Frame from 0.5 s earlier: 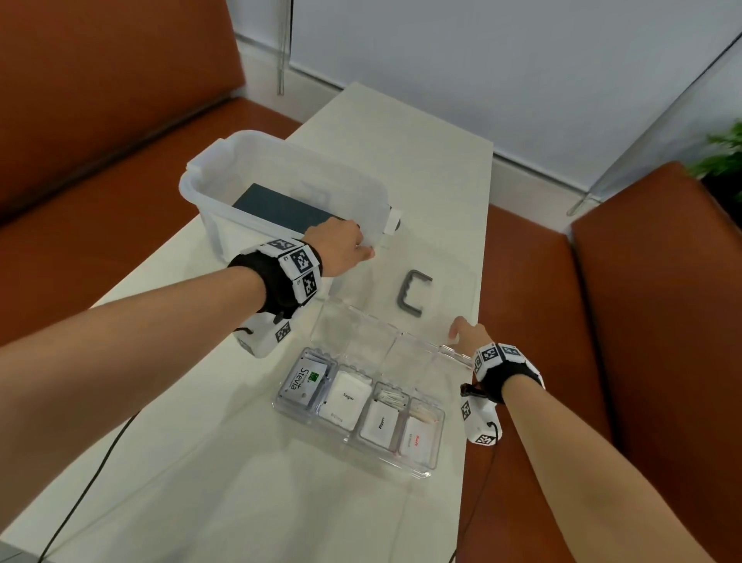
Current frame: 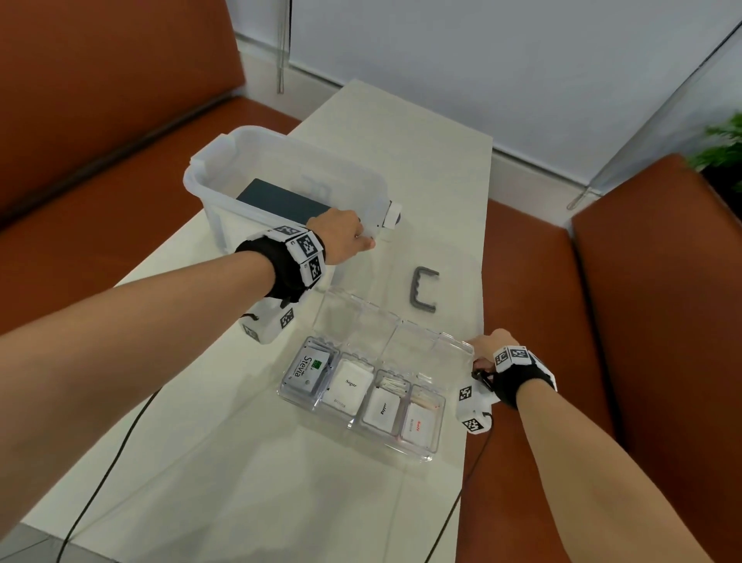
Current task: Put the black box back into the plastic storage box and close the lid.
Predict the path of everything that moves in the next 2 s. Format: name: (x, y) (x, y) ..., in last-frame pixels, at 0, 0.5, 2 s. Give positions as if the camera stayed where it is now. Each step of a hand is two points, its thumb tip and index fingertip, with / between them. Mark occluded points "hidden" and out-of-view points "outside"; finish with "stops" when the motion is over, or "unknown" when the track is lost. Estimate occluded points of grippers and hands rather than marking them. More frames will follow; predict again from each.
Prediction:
clear plastic lid with grey handle: (424, 290) (493, 216) (289, 177)
left hand: (373, 238)/(344, 242) (381, 216)/(359, 222) (206, 165)/(199, 184)
right hand: (469, 344)/(476, 350) (566, 218)/(577, 204) (360, 221)/(385, 221)

